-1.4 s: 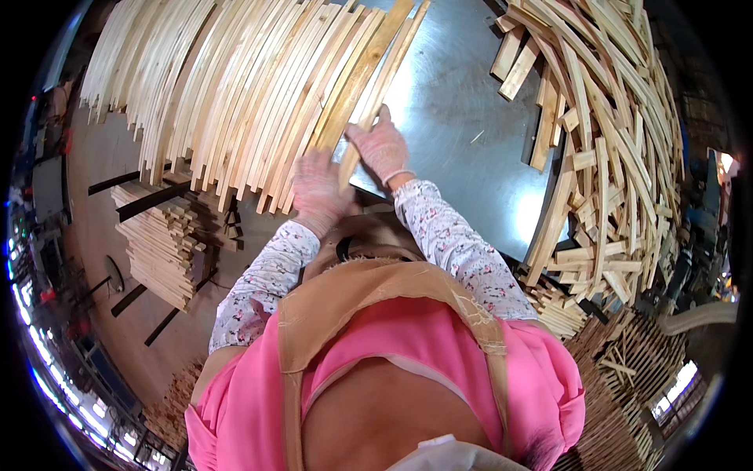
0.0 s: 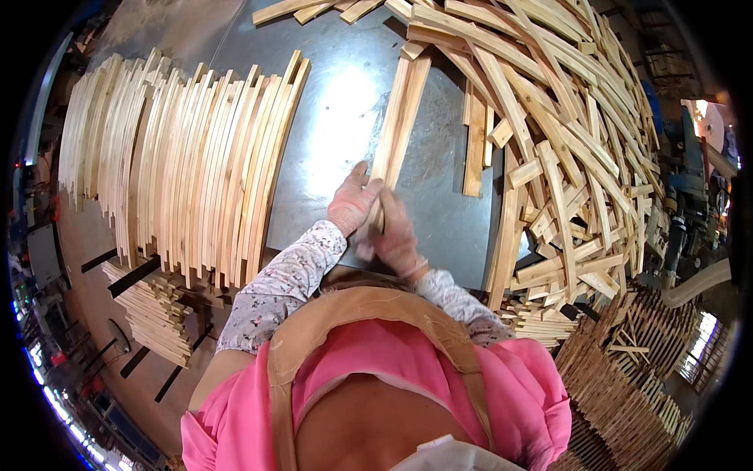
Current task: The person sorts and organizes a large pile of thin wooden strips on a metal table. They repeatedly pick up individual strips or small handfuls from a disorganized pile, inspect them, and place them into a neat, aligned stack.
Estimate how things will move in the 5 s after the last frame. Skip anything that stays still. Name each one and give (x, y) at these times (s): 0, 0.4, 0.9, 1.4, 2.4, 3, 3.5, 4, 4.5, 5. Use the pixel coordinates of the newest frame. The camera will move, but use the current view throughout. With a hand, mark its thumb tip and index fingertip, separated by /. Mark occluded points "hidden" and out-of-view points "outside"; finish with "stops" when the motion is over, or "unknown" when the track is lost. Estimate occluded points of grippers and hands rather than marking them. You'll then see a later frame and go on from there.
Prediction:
bundle of aligned wooden strips: (224, 171) (224, 171) (224, 171) (224, 171) (224, 171) (224, 171) (224, 171) (224, 171) (231, 180) (235, 198)
long wooden strip: (387, 135) (348, 177) (258, 194) (259, 185) hidden hidden hidden hidden hidden hidden
shorter wooden strip: (405, 130) (376, 169) (282, 168) hidden hidden hidden hidden hidden hidden hidden
pair of wooden strips: hidden hidden hidden hidden hidden hidden (364, 147) (279, 153) hidden hidden
left hand: (377, 184)/(358, 165) (333, 209)/(336, 201) (249, 241)/(267, 233) (248, 235)/(271, 227) (392, 219)/(385, 203) (430, 140)/(426, 138) (326, 102)/(328, 111) (292, 155)/(278, 124) (167, 245)/(155, 251) (154, 225)/(168, 221)
right hand: (377, 217)/(388, 186) (371, 169)/(386, 163) (271, 197)/(281, 181) (246, 189)/(272, 161) (619, 108)/(634, 113) (473, 114)/(489, 94) (491, 229)/(499, 207) (360, 194)/(379, 156) (291, 205)/(317, 177) (296, 200)/(314, 172)

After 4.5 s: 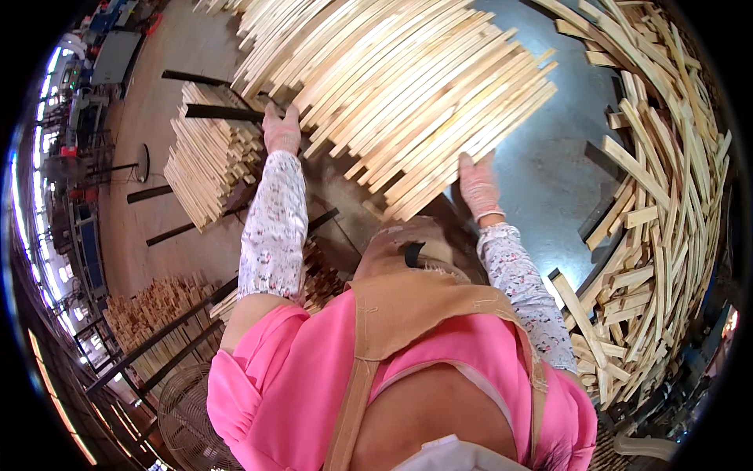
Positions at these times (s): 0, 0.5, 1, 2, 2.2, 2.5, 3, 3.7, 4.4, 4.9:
bundle of aligned wooden strips: (418, 94) (407, 112) (452, 128) (459, 105) (459, 105) (459, 105) (457, 100) (504, 48) (473, 73) (449, 114)
yellowish wooden strip: hidden hidden hidden (544, 93) (446, 18) (326, 28) (335, 26) stops
left hand: (298, 104)/(273, 103) (293, 77)/(306, 85) (329, 140)/(344, 148) (530, 107)/(529, 100) (453, 23)/(434, 15) (317, 27)/(312, 13) (401, 60)/(379, 42) (407, 23)/outside (389, 33)/(398, 3) (374, 80)/(372, 63)
right hand: (465, 156)/(493, 150) (472, 155)/(494, 144) (524, 167)/(532, 154) (603, 39)/(594, 20) (585, 141)/(587, 139) (551, 154)/(555, 153) (534, 111)/(552, 103) (593, 101)/(612, 82) (569, 154)/(586, 139) (522, 183)/(519, 184)

